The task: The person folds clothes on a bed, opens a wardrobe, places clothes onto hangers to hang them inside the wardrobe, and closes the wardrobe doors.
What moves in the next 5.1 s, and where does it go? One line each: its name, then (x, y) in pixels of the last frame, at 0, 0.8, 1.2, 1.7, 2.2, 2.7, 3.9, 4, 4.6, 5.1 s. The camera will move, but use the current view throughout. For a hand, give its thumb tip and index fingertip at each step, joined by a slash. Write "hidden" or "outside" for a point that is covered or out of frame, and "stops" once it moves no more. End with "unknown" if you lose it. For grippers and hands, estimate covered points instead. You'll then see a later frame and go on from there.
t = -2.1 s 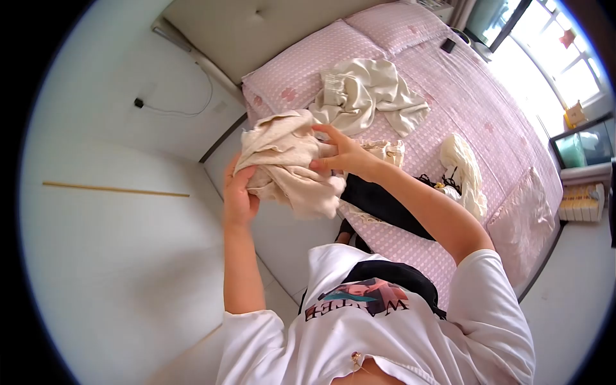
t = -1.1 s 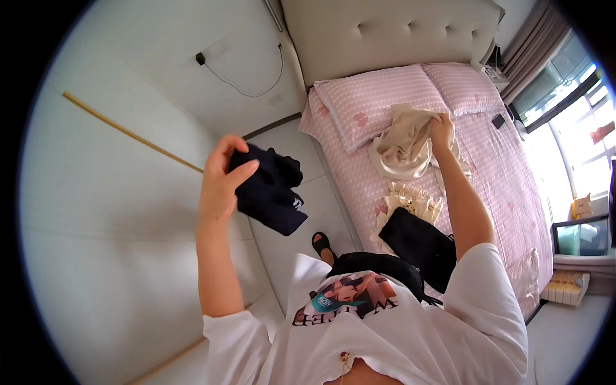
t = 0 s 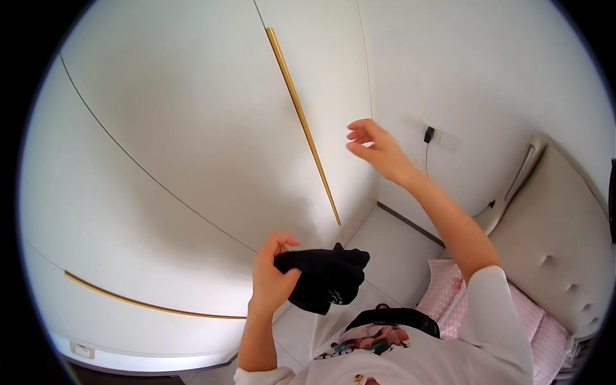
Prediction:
black lettered T-shirt: (325, 277) (296, 212) (335, 152) (352, 140) (393, 232) (330, 303) (344, 265) (342, 261) (352, 224) (363, 173)
wardrobe door with gold handle: (332, 111) (356, 100) (406, 86) (404, 76) (402, 63) (405, 54) (408, 63) (407, 64) (416, 95) (414, 21)
plain white wardrobe door: (207, 125) (207, 125) (189, 121) (181, 133) (114, 179) (99, 250) (95, 254) stops
left hand: (291, 272)/(294, 249) (278, 194)/(288, 177) (301, 114)/(306, 108) (326, 131)/(322, 132) (349, 239)/(345, 235) (278, 330)/(242, 312) (298, 259)/(303, 237) (300, 254)/(302, 231) (301, 221)/(295, 208) (317, 164)/(258, 143)
right hand: (349, 147)/(350, 133) (333, 122)/(334, 117) (413, 118)/(418, 114) (439, 104)/(442, 105) (441, 95)/(447, 96) (445, 89)/(448, 89) (448, 87)/(455, 81) (448, 87)/(456, 80) (450, 83)/(458, 77) (484, 45)/(478, 22)

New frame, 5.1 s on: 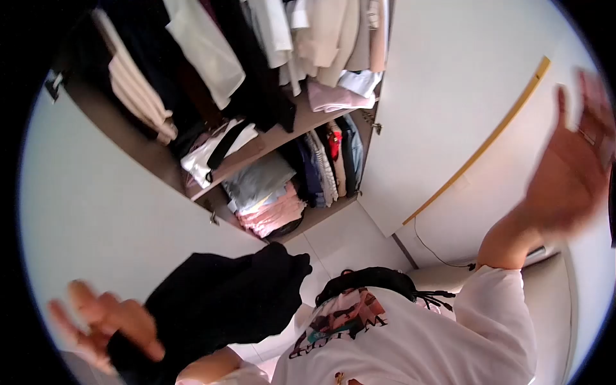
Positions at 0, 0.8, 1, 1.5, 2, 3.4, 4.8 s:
black lettered T-shirt: (221, 303) (102, 289) (85, 356) (151, 309) (181, 181) (221, 112) (238, 57)
left hand: (112, 345)/(75, 294) (100, 229)/(77, 216) (70, 308)/(54, 299) (131, 279)/(110, 251) (148, 213)/(133, 198) (203, 90)/(209, 62) (198, 0)/outside

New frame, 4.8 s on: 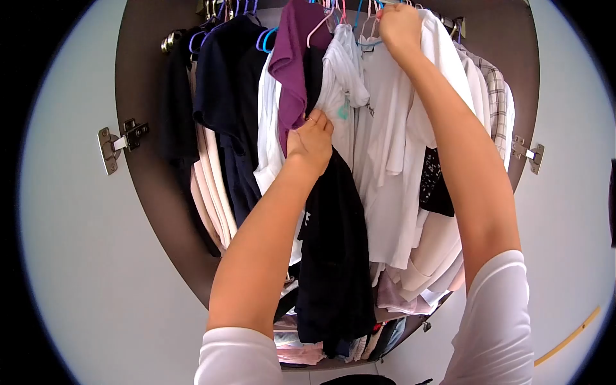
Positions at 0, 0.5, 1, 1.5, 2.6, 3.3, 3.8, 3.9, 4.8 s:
black lettered T-shirt: (335, 250) (333, 261) (265, 340) outside (264, 377) outside outside outside (475, 309)
blue hanger: (375, 34) (435, 151) (333, 370) outside outside outside outside outside hidden
left hand: (318, 146)/(326, 124) (312, 169)/(322, 150) (246, 276)/(247, 269) (240, 344)/(239, 333) outside outside/(246, 374) outside (293, 383)/(291, 373) (410, 72)/(424, 99)
right hand: (386, 8)/(380, 14) (431, 242)/(435, 225) (401, 369)/(388, 364) outside outside outside outside outside unknown

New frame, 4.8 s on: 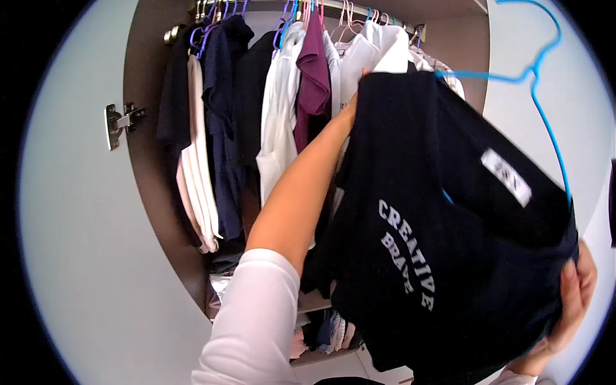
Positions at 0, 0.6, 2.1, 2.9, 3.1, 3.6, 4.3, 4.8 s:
black lettered T-shirt: (443, 236) (389, 161) hidden hidden hidden hidden hidden hidden
blue hanger: (525, 87) (408, 39) hidden hidden hidden hidden hidden hidden
purple hanger: hidden hidden hidden hidden hidden (239, 27) (238, 22) (236, 55)
left hand: (373, 71)/(384, 93) (320, 83)/(320, 97) (312, 142)/(308, 124) (326, 138)/(311, 111) (301, 143)/(294, 121) (313, 124)/(298, 99) (303, 185)/(277, 153) (243, 292)/(228, 269)
right hand: (566, 271)/(561, 244) (456, 89)/(445, 93) (308, 93)/(302, 88) (301, 87)/(297, 66) (301, 97)/(296, 84) (276, 61)/(264, 46) (231, 26)/(229, 31) (252, 99)/(243, 105)

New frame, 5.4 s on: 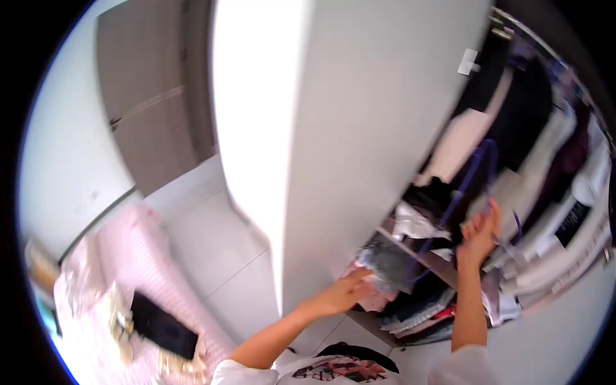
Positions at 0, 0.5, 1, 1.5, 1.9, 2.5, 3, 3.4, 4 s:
beige button-up blouse: hidden outside outside outside outside outside outside outside (189, 375)
plain white wardrobe door: (366, 144) (321, 243) (327, 271) stops
purple hanger: (467, 207) (341, 313) (205, 377) outside outside outside outside outside (157, 360)
left hand: (369, 287)/(370, 271) (300, 322)/(295, 310) outside outside outside outside outside outside outside
right hand: (488, 213)/(489, 203) (432, 335)/(405, 331) (225, 365)/(219, 366) (190, 379)/(190, 379) outside outside outside/(201, 383) outside (186, 372)/(174, 356)

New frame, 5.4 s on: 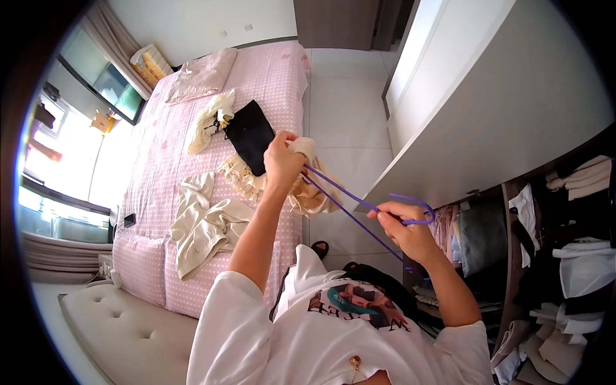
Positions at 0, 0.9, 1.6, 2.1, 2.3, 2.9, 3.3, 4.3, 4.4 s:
beige button-up blouse: (310, 183) (284, 151) (293, 116) (296, 151) (312, 165) (452, 287) (498, 326) hidden hidden
purple hanger: (361, 207) (326, 185) (319, 143) (321, 146) (351, 165) (503, 254) (565, 306) hidden hidden
left hand: (299, 151)/(295, 141) (279, 180)/(271, 158) (316, 204)/(306, 199) (308, 197)/(299, 189) (301, 178)/(283, 151) (459, 203)/(463, 200) (552, 251)/(554, 250) unknown
right hand: (381, 215)/(372, 218) (328, 159)/(322, 165) (317, 100)/(313, 111) (319, 143)/(318, 150) (346, 172)/(346, 176) (480, 336)/(487, 312) outside/(517, 367) unknown

